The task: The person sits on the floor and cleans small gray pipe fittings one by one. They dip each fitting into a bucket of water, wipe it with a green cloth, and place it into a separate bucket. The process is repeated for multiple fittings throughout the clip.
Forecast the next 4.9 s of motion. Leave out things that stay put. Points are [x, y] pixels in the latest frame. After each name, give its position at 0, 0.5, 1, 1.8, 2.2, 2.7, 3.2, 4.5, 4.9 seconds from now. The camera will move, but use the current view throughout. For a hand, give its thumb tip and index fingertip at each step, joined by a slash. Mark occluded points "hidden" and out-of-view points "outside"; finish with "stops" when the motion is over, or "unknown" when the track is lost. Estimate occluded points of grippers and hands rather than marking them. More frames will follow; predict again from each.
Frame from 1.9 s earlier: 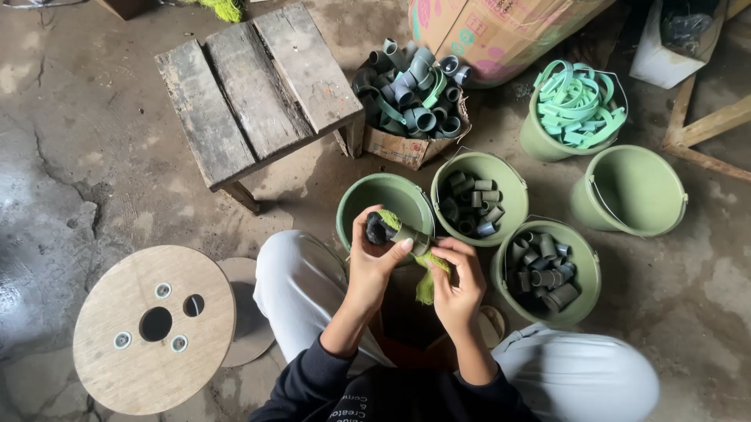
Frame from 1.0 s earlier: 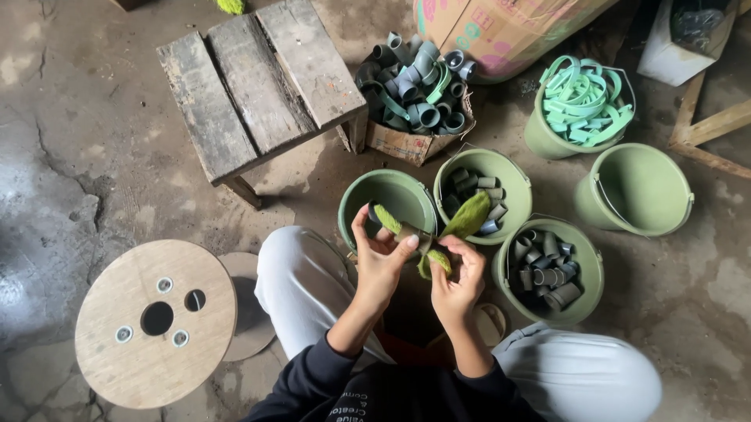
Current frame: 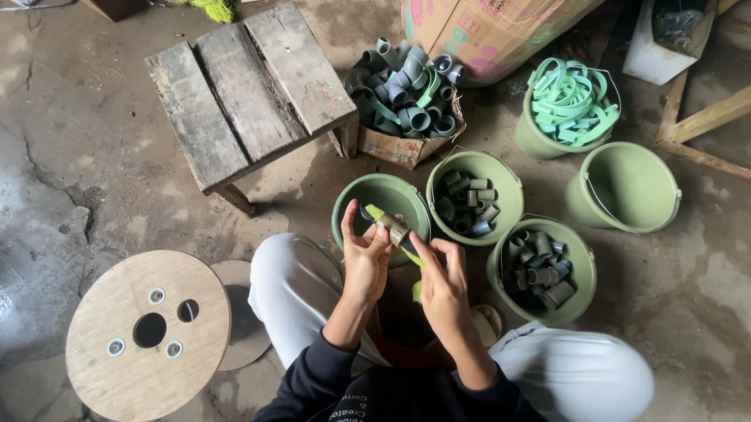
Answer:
green and dark gray cloth: [413, 258] [470, 284] [399, 260] [415, 254] [412, 263] [419, 256] [423, 251] [398, 257] [407, 277]
short gray pipe fitting: [394, 229] [388, 230] [394, 236] [401, 237] [397, 250] [406, 248] [408, 245] [389, 238] [399, 246]
left hand: [384, 228]/[355, 203] [377, 224]/[385, 208] [383, 228]/[403, 231] [397, 233]/[415, 241] [378, 223]/[415, 234] [393, 232]/[410, 220] [401, 230]/[424, 228] [367, 219]/[400, 219] [358, 229]/[415, 234]
right hand: [425, 260]/[411, 235] [499, 267]/[489, 253] [394, 274]/[401, 268] [408, 261]/[419, 258] [415, 259]/[423, 246] [429, 250]/[434, 244] [427, 259]/[439, 247] [398, 261]/[407, 252] [420, 242]/[418, 240]

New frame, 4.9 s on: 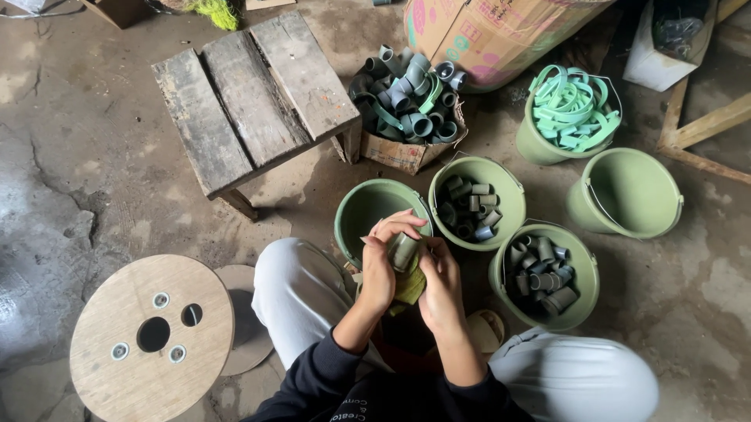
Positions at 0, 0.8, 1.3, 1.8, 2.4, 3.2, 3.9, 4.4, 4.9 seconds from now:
green and dark gray cloth: [410, 281] [428, 279] [490, 279] [452, 225] [436, 235] stops
short gray pipe fitting: [402, 251] [516, 257] hidden hidden hidden hidden hidden hidden hidden
gray pipe coupling with a rim: hidden hidden hidden hidden [446, 181] [383, 229] [379, 234] [375, 231] [377, 226]
left hand: [362, 234]/[418, 239] [536, 260]/[535, 254] [523, 258]/[517, 245] [457, 222]/[449, 210] [439, 199]/[440, 192] [367, 235]/[369, 232] [373, 228]/[370, 234] [368, 222]/[370, 230] [373, 219]/[372, 226]
right hand: [423, 247]/[421, 244] [507, 277]/[497, 269] [511, 278]/[502, 268] [484, 217]/[491, 212] [439, 186]/[454, 172] [379, 236]/[389, 220] [378, 231]/[372, 224] [382, 231]/[371, 220] [377, 223]/[385, 227]

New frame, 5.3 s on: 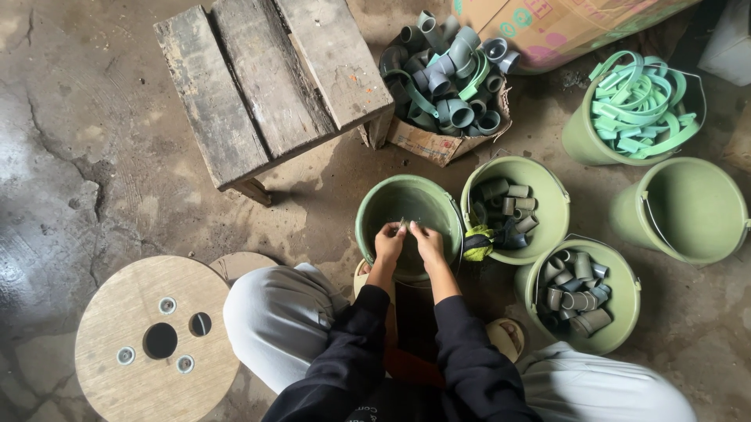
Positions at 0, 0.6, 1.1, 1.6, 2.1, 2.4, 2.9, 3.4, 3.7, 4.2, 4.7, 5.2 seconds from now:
left hand: [407, 225]/[402, 223] [406, 223]/[401, 218] [397, 218]/[396, 221] [395, 217]/[393, 224] [404, 219]/[398, 217] [394, 217]/[393, 221] [398, 214]/[400, 224] [398, 215]/[397, 221] [402, 227]/[402, 219] [396, 211]/[383, 214] [411, 224]/[400, 207] [410, 224]/[398, 208]
right hand: [409, 221]/[411, 226] [405, 225]/[412, 224] [401, 230]/[407, 226] [403, 231]/[409, 228] [406, 223]/[414, 221] [400, 228]/[409, 225] [410, 229]/[412, 223] [403, 227]/[410, 224] [405, 221]/[414, 221] [407, 226]/[412, 231] [412, 209]/[406, 207] [405, 211]/[407, 206]

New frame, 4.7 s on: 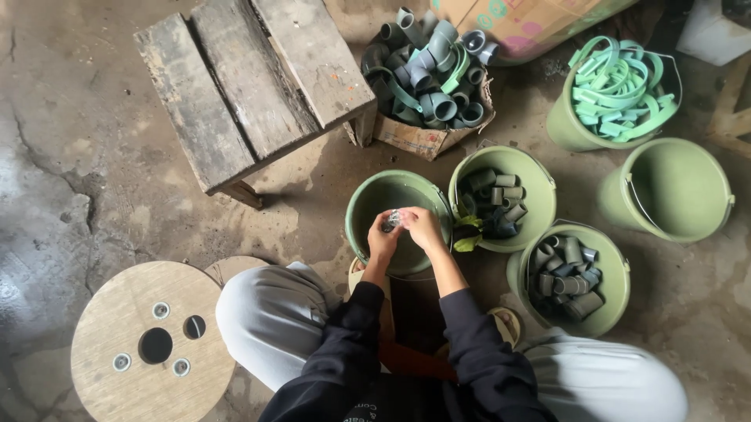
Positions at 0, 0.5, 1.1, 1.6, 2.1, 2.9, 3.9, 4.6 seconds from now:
green and dark gray cloth: [466, 232] [466, 232] [466, 232] [466, 232] [466, 232] [468, 230] [493, 258] [449, 315]
gray pipe coupling with a rim: [392, 219] [393, 219] [394, 212] [414, 209] [412, 211] [432, 228] [453, 235] [431, 278]
left hand: [404, 226]/[393, 210] [403, 227]/[391, 212] [399, 213]/[390, 205] [416, 214]/[413, 198] [420, 218]/[412, 204] [450, 224]/[436, 225] [441, 227]/[447, 217] [430, 264]/[445, 260]
right hand: [404, 212]/[398, 210] [397, 214]/[399, 209] [409, 216]/[404, 220] [416, 217]/[423, 193] [411, 219]/[419, 196] [478, 228]/[477, 216] [531, 243]/[522, 236] [449, 287]/[455, 283]

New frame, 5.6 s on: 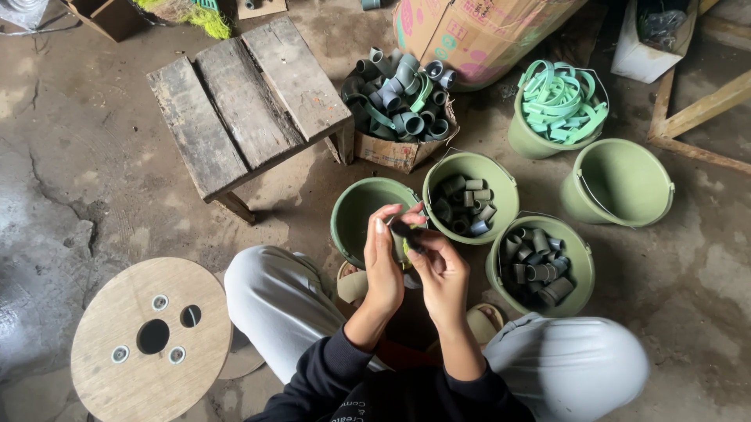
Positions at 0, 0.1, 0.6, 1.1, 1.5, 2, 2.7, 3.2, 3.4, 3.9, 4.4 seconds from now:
green and dark gray cloth: [406, 246] [407, 245] [411, 248] [421, 237] [415, 242] [428, 242] [425, 250] [429, 249] [434, 249] [430, 239] [437, 239]
gray pipe coupling with a rim: [395, 238] [401, 246] [395, 253] [401, 249] [398, 258] [413, 253] [402, 241] [406, 250] stops
left hand: [378, 225]/[401, 206] [388, 229]/[422, 217] [348, 252]/[393, 237] [371, 252]/[399, 229] [389, 235]/[387, 224] [419, 263]/[419, 232] [417, 261]/[398, 222] [401, 271]/[409, 228] [394, 256]/[410, 223] [379, 243]/[403, 230] [385, 242]/[403, 218]
right hand: [408, 248]/[412, 241] [409, 251]/[417, 243] [412, 252]/[414, 247] [419, 243]/[423, 235] [406, 255]/[414, 245] [428, 253]/[427, 243] [434, 270]/[422, 255] [437, 250]/[431, 243] [449, 251]/[450, 231] [405, 263]/[452, 231] [417, 245]/[457, 231]

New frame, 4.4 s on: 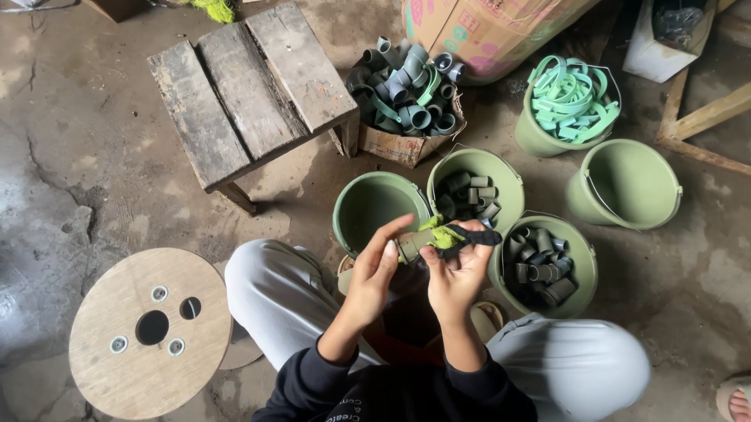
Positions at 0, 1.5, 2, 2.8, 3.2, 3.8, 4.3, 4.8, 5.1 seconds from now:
green and dark gray cloth: [446, 238] [447, 244] [434, 235] [439, 248] [423, 249] [448, 259] [418, 258] [437, 260] [435, 249]
left hand: [392, 240]/[412, 215] [427, 262]/[411, 218] [423, 258]/[431, 242] [403, 254]/[398, 233] [392, 251]/[388, 230] [413, 265]/[414, 231] [390, 237]/[397, 227] [401, 243]/[413, 248] [422, 265]/[413, 244]
right hand: [424, 243]/[466, 230] [437, 248]/[468, 229] [428, 244]/[439, 220] [412, 252]/[466, 225] [406, 263]/[425, 224] [465, 255]/[466, 238] [420, 264]/[441, 230] [428, 264]/[449, 251] [430, 262]/[455, 249]

